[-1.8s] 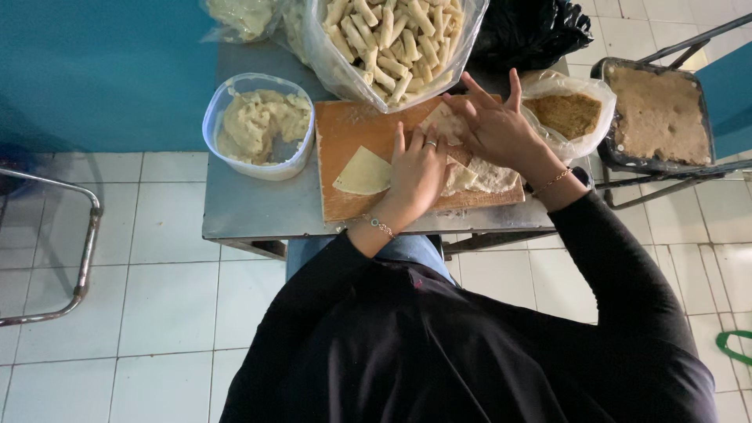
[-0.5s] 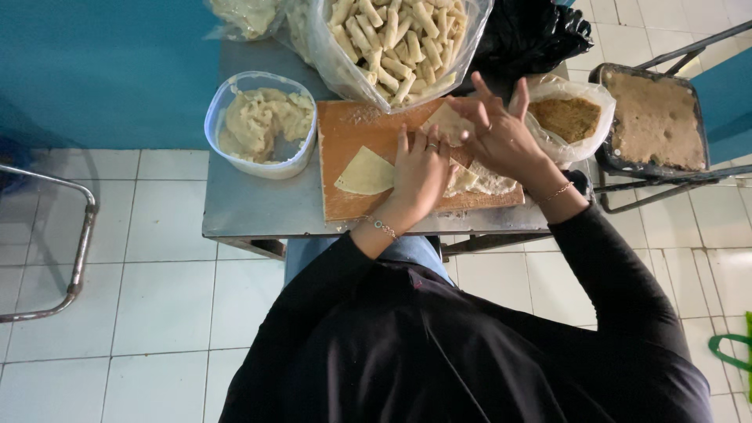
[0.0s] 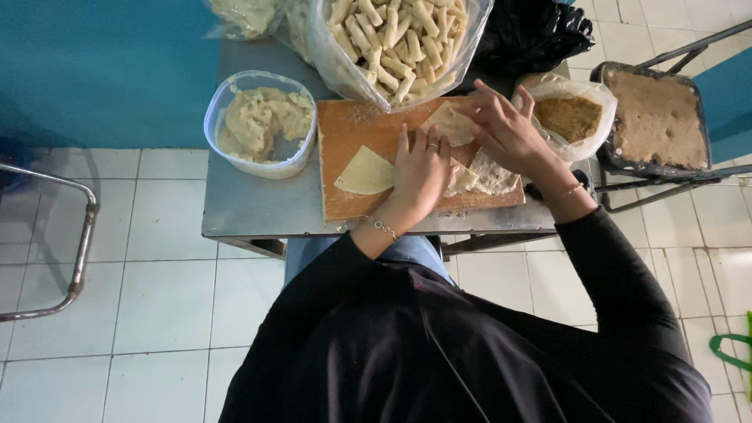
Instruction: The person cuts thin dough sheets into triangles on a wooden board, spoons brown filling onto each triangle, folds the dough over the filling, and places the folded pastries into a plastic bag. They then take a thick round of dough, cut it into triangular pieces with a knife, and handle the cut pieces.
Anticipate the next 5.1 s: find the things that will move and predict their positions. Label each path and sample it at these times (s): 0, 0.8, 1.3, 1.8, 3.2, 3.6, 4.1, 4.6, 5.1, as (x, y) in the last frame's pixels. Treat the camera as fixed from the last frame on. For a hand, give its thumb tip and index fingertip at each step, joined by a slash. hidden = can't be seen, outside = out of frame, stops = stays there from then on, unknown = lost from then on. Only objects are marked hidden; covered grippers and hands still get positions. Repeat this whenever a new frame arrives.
white plastic spoon: hidden hidden hidden hidden hidden hidden (547, 138) (541, 118) (551, 111)
left hand: (454, 169)/(441, 134) (455, 167)/(442, 133) (461, 202)/(444, 181) (423, 224)/(424, 204) (426, 225)/(425, 212) stops
right hand: (476, 129)/(465, 98) (455, 129)/(451, 94) (410, 159)/(394, 139) (352, 164)/(321, 144) (542, 115)/(540, 111) (556, 149)/(569, 144) (546, 154)/(567, 155) (554, 133)/(559, 132) (569, 109)/(568, 111)

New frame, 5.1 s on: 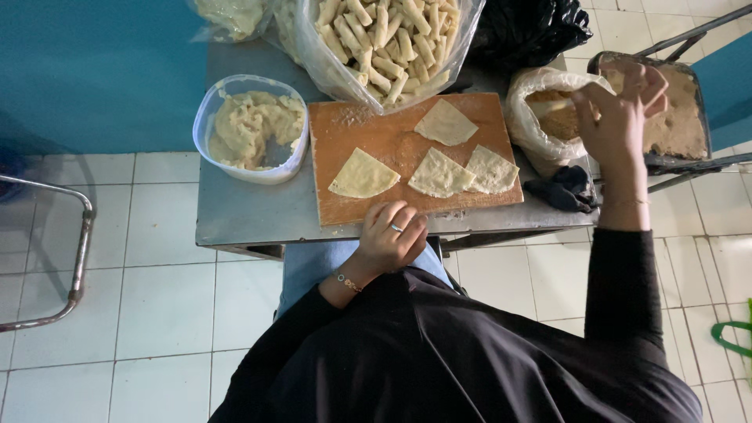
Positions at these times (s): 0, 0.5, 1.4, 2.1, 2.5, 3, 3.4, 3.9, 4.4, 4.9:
white plastic spoon: (559, 106) (572, 125) (485, 160) (470, 160) (467, 160) (395, 159) (387, 152) (396, 152) (513, 164) (509, 174)
left hand: (424, 229)/(424, 216) (421, 229)/(421, 217) (420, 202)/(424, 183) (421, 192)/(441, 166) (418, 191)/(440, 167) (339, 198)/(360, 170) (337, 196)/(354, 164) (343, 200)/(350, 174) (350, 181)/(346, 174) (348, 184)/(346, 176)
right hand: (579, 103)/(578, 106) (592, 123)/(584, 130) (529, 145)/(522, 145) (503, 150)/(496, 157) (505, 148)/(498, 151) (427, 143)/(426, 146) (415, 135)/(415, 138) (429, 137)/(427, 136) (553, 166)/(548, 169) (545, 188)/(542, 186)

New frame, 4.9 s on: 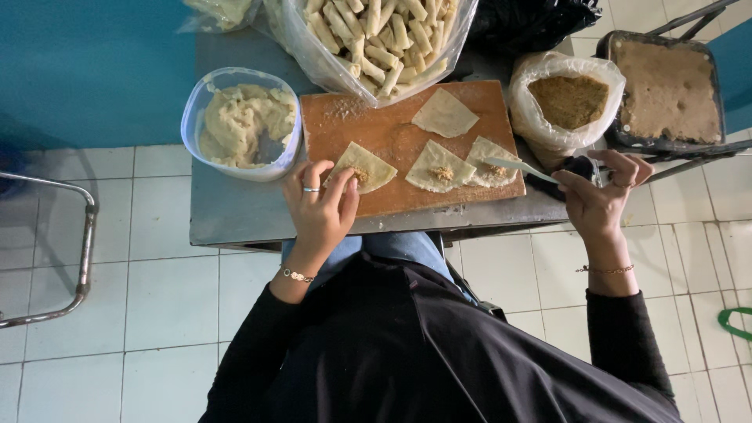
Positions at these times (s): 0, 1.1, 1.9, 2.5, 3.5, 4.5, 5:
white plastic spoon: (521, 167) (563, 102) (580, 108) (483, 102) (598, 92) (584, 108) (584, 108)
left hand: (352, 181)/(350, 172) (349, 186)/(349, 176) (346, 186)/(346, 176) (344, 186)/(343, 176) (335, 182)/(327, 171) (344, 179)/(343, 154) (352, 180)/(353, 160)
right hand: (558, 181)/(556, 179) (591, 122)/(589, 125) (624, 111)/(613, 114) (523, 94)/(520, 99) (634, 125)/(618, 137) (380, 179)/(383, 163) (367, 183)/(372, 154)

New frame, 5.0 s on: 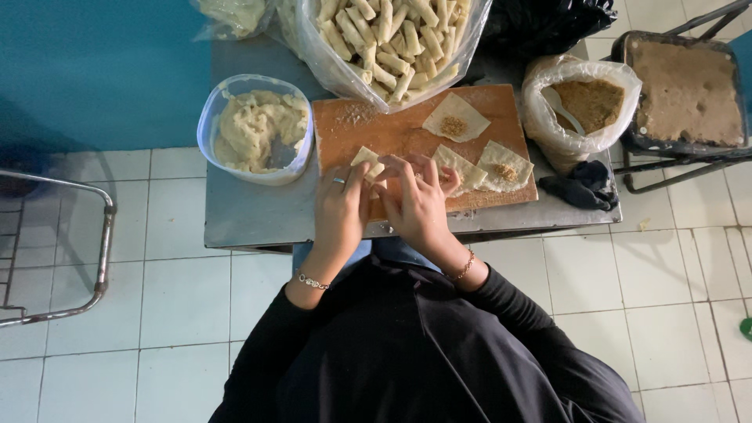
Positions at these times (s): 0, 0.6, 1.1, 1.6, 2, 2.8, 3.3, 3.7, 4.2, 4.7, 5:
thin triangular dough wrapper: (369, 167) (371, 171) (370, 170) (375, 176) (381, 177) (410, 199) (434, 217) (448, 223) (470, 233) hidden hidden
left hand: (366, 184)/(367, 165) (367, 193)/(370, 181) (373, 185)/(366, 184) (374, 198)/(369, 185) (376, 192)/(370, 183) (403, 221)/(406, 209) (424, 246)/(424, 204) (451, 286)/(453, 229) (446, 277)/(455, 207) (420, 251)/(421, 219) (480, 249)/(476, 231)
right hand: (380, 187)/(385, 160) (384, 203)/(387, 164) (385, 184)/(384, 172) (392, 195)/(384, 180) (389, 193)/(388, 178) (422, 217)/(418, 204) (467, 245)/(443, 212) (509, 269)/(480, 224) (499, 244)/(474, 213) (559, 123)/(560, 102) (591, 84)/(574, 85)

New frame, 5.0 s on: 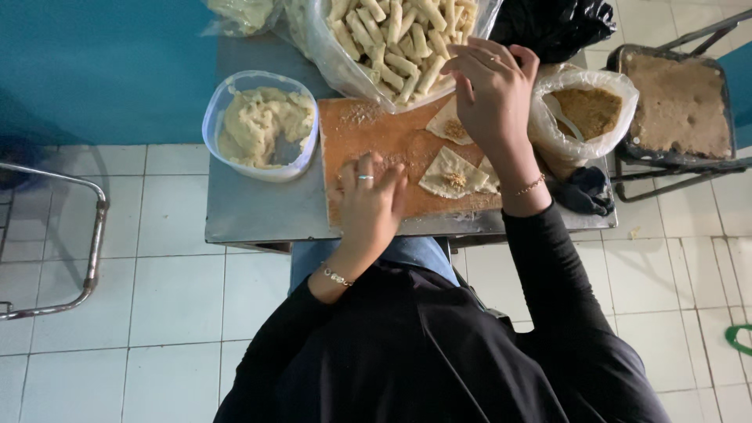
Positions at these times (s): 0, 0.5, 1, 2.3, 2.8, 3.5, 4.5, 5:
thin triangular dough wrapper: (452, 175) (457, 175) (461, 168) (445, 157) (444, 155) (439, 151) (431, 143) (427, 140)
left hand: (402, 182)/(399, 169) (439, 193)/(432, 178) (453, 179)/(461, 156) (448, 171)/(439, 170) (432, 172)/(435, 163) (429, 162)/(430, 154) (421, 162)/(421, 134) (413, 157)/(415, 122)
right hand: (461, 70)/(450, 70) (483, 185)/(490, 169) (475, 174)/(480, 165) (454, 170)/(457, 162) (457, 170)/(453, 162) (447, 166)/(445, 157) (450, 158)/(434, 141) (439, 152)/(427, 134)

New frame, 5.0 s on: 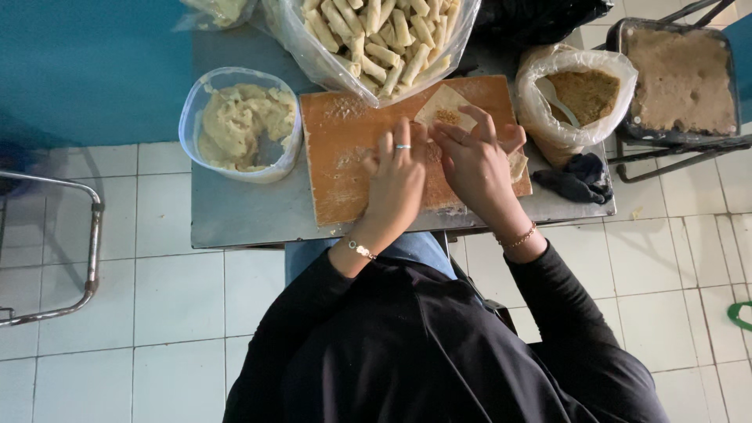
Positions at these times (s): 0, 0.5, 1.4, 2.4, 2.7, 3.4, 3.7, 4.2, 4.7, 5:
thin triangular dough wrapper: (431, 142) (410, 163) hidden hidden hidden hidden hidden hidden hidden hidden
thin triangular dough wrapper: (516, 165) (516, 165) (494, 165) (493, 157) (490, 158) (486, 152) (488, 152) (490, 157) (487, 147) (484, 150)
left hand: (416, 163)/(417, 123) (378, 192)/(389, 168) (474, 185)/(460, 169) (488, 182)/(502, 152) (479, 183)/(488, 161) (485, 165)/(482, 163) (469, 169)/(487, 147) (470, 170)/(473, 161) (472, 173)/(476, 155) (471, 165)/(479, 148)
right hand: (445, 156)/(431, 135) (417, 169)/(414, 162) (527, 171)/(529, 153) (508, 164)/(525, 138) (504, 172)/(513, 143) (500, 163)/(501, 154) (502, 162)/(496, 160) (498, 171)/(496, 161) (495, 155)/(492, 145) (492, 161)/(493, 149)

